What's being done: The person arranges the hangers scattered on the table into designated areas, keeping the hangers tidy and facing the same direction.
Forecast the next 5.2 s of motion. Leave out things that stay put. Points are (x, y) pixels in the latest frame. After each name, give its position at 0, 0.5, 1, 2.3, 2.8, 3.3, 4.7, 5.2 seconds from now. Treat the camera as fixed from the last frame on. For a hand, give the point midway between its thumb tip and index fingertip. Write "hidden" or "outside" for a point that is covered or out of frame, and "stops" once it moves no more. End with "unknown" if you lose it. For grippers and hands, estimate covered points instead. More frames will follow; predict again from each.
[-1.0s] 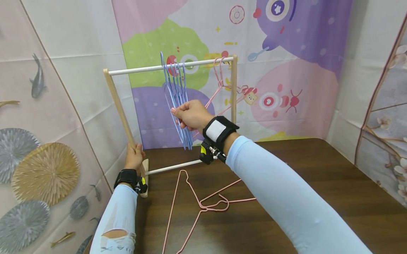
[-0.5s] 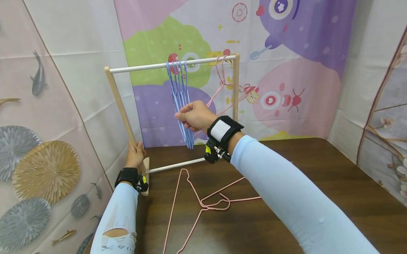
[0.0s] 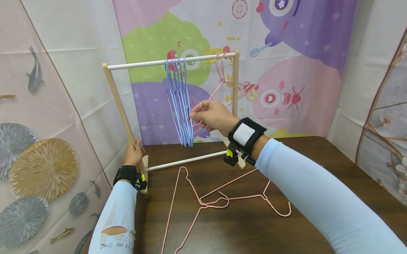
pink wire hanger: (251, 185) (251, 185) (251, 185) (259, 182) (271, 183) (275, 186) (291, 192) (291, 187)
right hand: (190, 116) (208, 122) (234, 141) (273, 190) (290, 180) (289, 178) (291, 188) (293, 183)

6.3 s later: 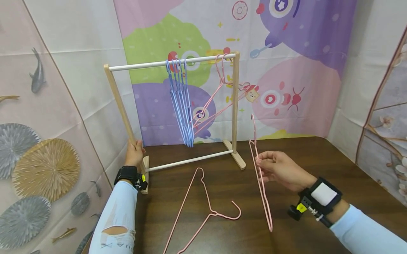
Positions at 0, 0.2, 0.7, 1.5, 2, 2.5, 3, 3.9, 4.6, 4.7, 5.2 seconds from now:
pink wire hanger: (260, 176) (255, 172) (241, 157) (226, 102) (224, 94) (222, 94) (224, 93) (215, 101) stops
right hand: (251, 161) (246, 157) (233, 142) (221, 94) (219, 87) (218, 87) (219, 86) (211, 101) (210, 124) (214, 126) (212, 185)

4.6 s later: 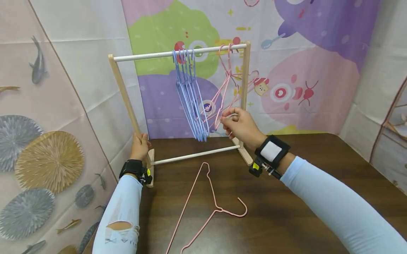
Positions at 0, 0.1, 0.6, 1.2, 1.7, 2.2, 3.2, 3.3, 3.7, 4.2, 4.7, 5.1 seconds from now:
pink wire hanger: (200, 207) (200, 207) (200, 207) (203, 209) (232, 209) (257, 204) (267, 204) (267, 202) (268, 198) (279, 185) (271, 146) (251, 104)
right hand: (218, 119) (222, 121) (218, 183) (231, 210) (256, 195) (271, 186) (272, 199) (272, 198) (269, 193) (269, 170) (260, 131) (241, 94)

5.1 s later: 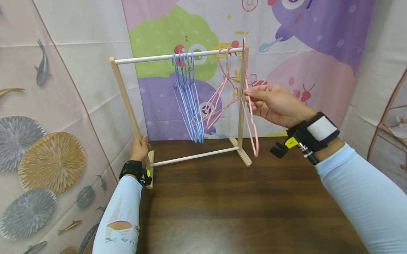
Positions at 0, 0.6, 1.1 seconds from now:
pink wire hanger: (249, 106) (230, 92) hidden
right hand: (239, 96) (224, 82) unknown

